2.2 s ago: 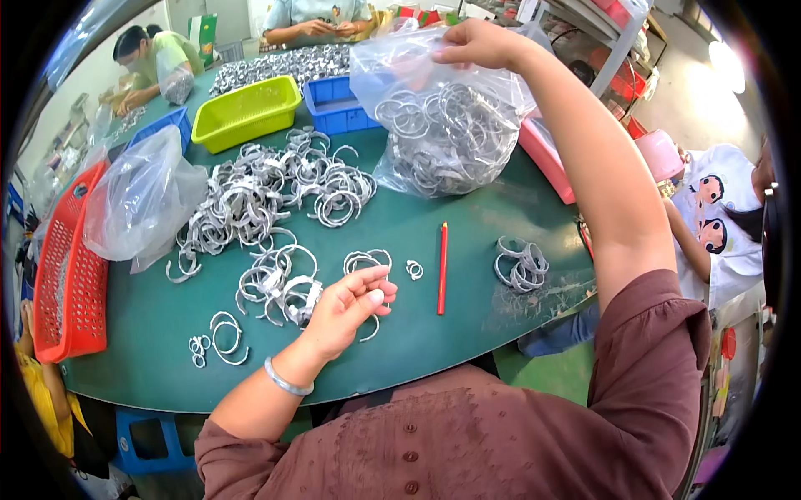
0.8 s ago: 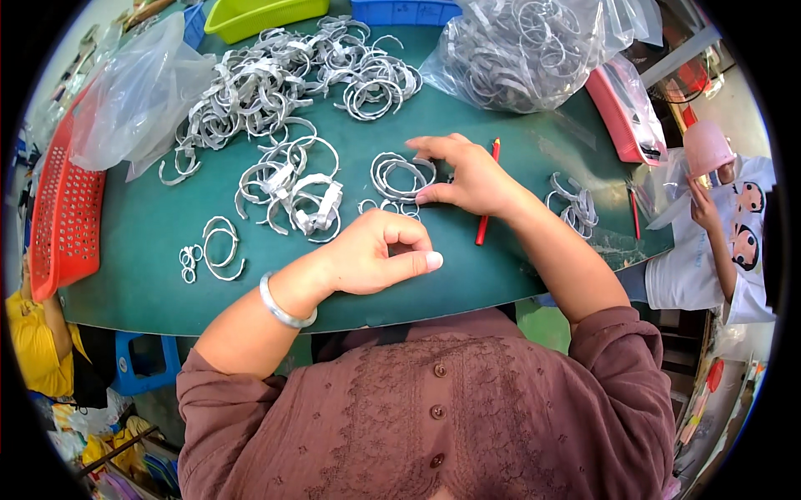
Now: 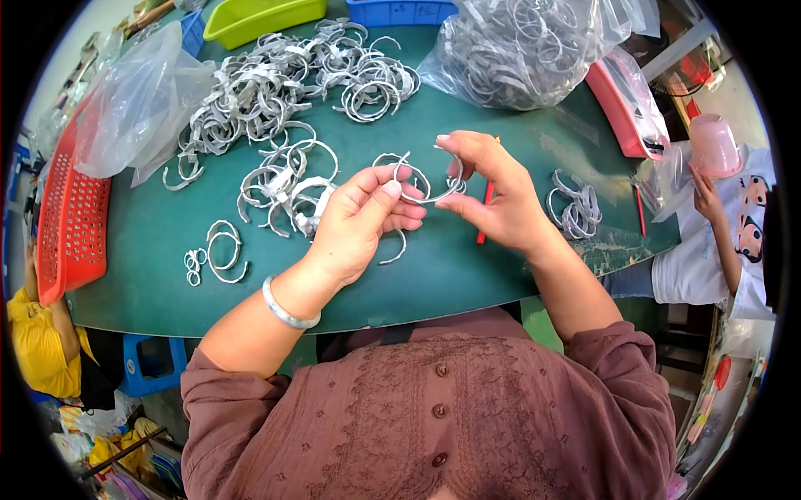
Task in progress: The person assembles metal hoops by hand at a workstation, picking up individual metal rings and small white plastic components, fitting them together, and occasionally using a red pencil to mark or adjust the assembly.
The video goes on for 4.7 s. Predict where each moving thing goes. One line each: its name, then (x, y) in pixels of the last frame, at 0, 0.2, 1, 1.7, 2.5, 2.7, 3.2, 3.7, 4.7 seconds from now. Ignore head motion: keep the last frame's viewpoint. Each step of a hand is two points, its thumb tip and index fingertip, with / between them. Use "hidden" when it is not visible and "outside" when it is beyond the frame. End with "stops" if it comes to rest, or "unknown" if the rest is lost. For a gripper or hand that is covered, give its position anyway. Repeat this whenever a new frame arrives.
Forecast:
silver hinged metal hoop: (427, 176) (429, 178) (438, 178) (449, 187) (428, 180) (415, 179) (419, 184) (412, 183) (429, 197)
right hand: (448, 202)/(444, 140) (461, 187)/(452, 142) (477, 167)/(459, 155) (480, 183)/(465, 166) (447, 210)/(441, 198) (430, 221)/(426, 203) (452, 203)/(443, 155) (459, 200)/(452, 156) (461, 202)/(450, 162)

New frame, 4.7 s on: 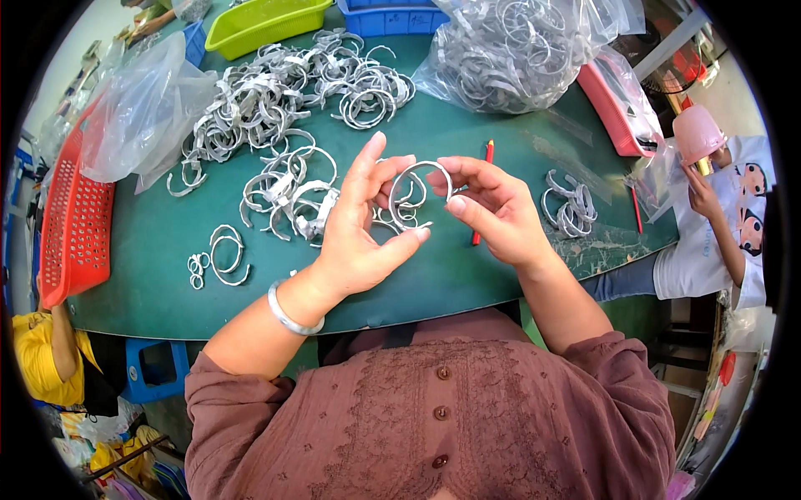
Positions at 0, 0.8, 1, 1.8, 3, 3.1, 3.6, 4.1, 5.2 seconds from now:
large clear plastic bag of metal hoops: (506, 52) (506, 52) (506, 52) (506, 52) (519, 21) (522, 22) (520, 38) stops
silver hinged metal hoop: (421, 195) (412, 199) (413, 197) outside hidden hidden hidden hidden hidden
left hand: (418, 234)/(379, 137) (372, 174)/(420, 182) (371, 170)/(422, 180) (377, 181)/(412, 190) unknown
right hand: (454, 202)/(442, 164) (449, 191)/(439, 184) (451, 191)/(438, 186) outside outside outside (584, 32)/(582, 9) (461, 207)/(442, 183) (421, 201)/(419, 197)

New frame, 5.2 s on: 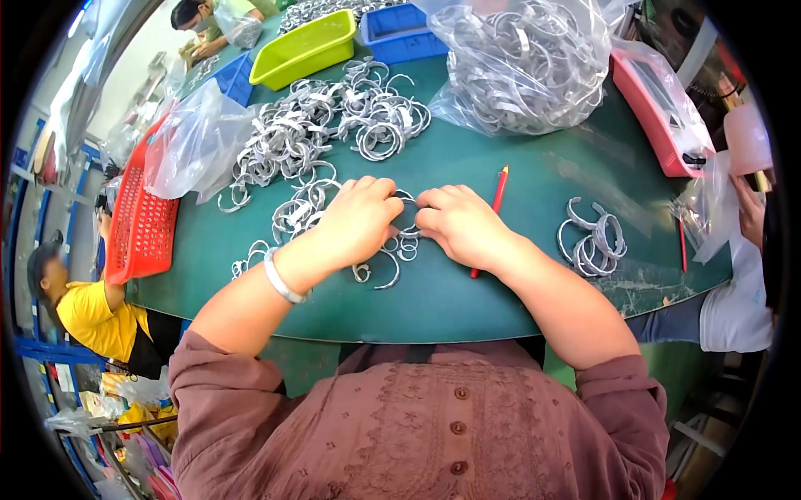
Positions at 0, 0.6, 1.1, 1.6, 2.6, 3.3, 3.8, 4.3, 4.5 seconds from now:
silver hinged metal hoop: (403, 210) (411, 191) (417, 181) (421, 176) (427, 185) (418, 187) (403, 186) (405, 199) (401, 199)
left hand: (389, 230)/(395, 211) (387, 176)/(395, 167) (380, 189)/(395, 181) (385, 182)/(401, 176) (392, 195)/(409, 183) (387, 198)/(394, 169) (395, 203)/(391, 159) (372, 198)/(404, 166) (359, 194)/(407, 171)
right hand: (428, 230)/(426, 226) (438, 181)/(425, 180) (453, 169)/(432, 169) (458, 164)/(437, 164) (459, 169)/(443, 164) (453, 180)/(436, 178) (426, 216)/(419, 206) (452, 190)/(439, 165) (446, 198)/(430, 168)

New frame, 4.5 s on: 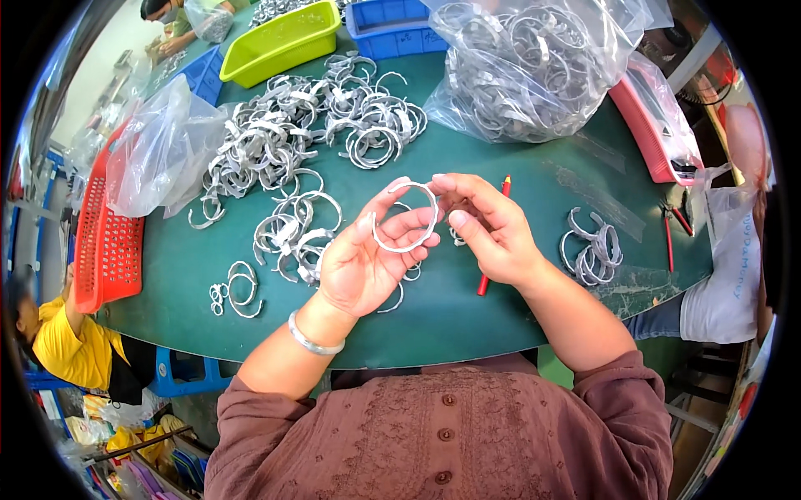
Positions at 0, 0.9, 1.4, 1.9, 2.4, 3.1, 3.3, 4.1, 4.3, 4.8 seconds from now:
large clear plastic bag of metal hoops: (528, 66) (528, 66) (528, 66) (528, 66) (528, 66) (528, 66) (528, 66) (521, 37) (523, 37) (509, 42)
silver hinged metal hoop: (404, 216) (404, 220) (415, 220) (419, 217) (424, 219) (418, 209) (430, 222) hidden hidden hidden
left hand: (360, 214)/(408, 184) (353, 204)/(408, 190) (419, 260)/(374, 176) (422, 259)/(371, 176) (420, 254)/(377, 183) (390, 220)/(404, 198) (419, 248)/(412, 201) (422, 253)/(427, 221) (429, 255)/(434, 226) (420, 251)/(426, 224)
right hand: (455, 216)/(439, 184) (456, 231)/(447, 198) (457, 223)/(444, 189) (459, 219)/(446, 172) (456, 212)/(441, 186) (451, 189)/(438, 190) (455, 211)/(443, 199) outside outside outside

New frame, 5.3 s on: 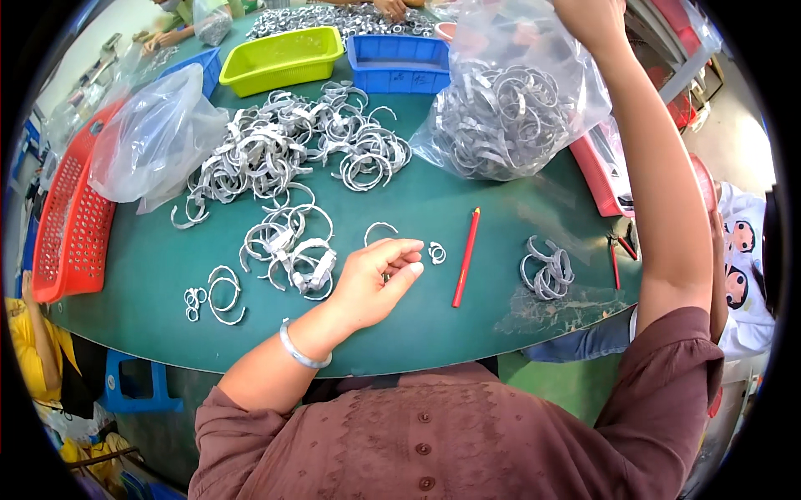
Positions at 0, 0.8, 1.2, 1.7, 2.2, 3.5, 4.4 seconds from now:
large clear plastic bag of metal hoops: (511, 94) (502, 129) stops
silver hinged metal hoop: hidden (396, 174) (400, 177) (415, 185) (418, 191) (419, 234) (409, 230)
left hand: (415, 269)/(422, 247) (423, 281)/(432, 261) (428, 283)/(434, 263) (427, 285)/(433, 266) (419, 275)/(426, 256) (387, 231)/(402, 229) (381, 228)/(394, 226)
right hand: outside (402, 162)/(381, 150) (415, 165)/(397, 156) (438, 189)/(434, 174) (436, 186)/(436, 178) (447, 233)/(435, 224) (444, 230)/(432, 220)

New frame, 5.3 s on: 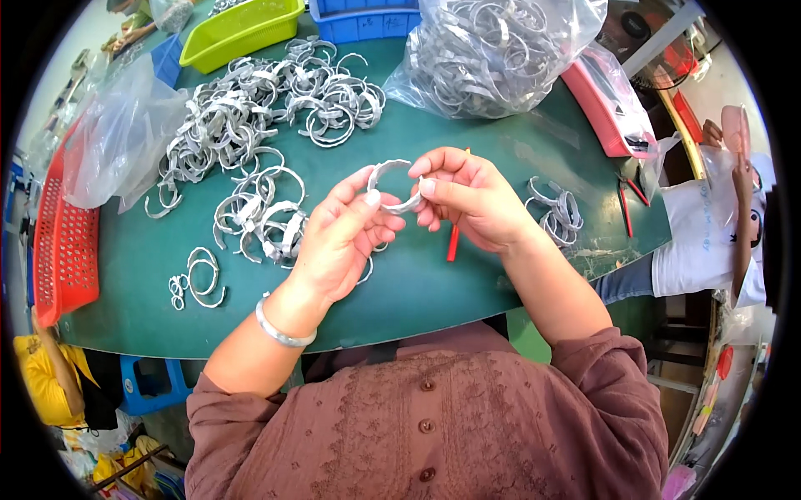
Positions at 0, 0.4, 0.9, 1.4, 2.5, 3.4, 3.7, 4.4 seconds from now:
silver hinged metal hoop: (396, 186) (392, 187) (403, 196) (411, 204) (401, 190) (396, 206) (398, 209) (400, 213)
left hand: (371, 190)/(376, 171) (387, 208)/(371, 163) (407, 233)/(379, 162) (410, 240)/(387, 171) (375, 200)/(373, 162) (393, 212)/(380, 163) (396, 217)/(386, 167) (399, 226)/(391, 170)
right hand: (427, 183)/(418, 174) (427, 198)/(416, 181) (436, 220)/(419, 190) (438, 221)/(422, 183) (429, 203)/(428, 194) (423, 217)/(414, 214) (417, 220)/(412, 223) (417, 224)/(417, 224)

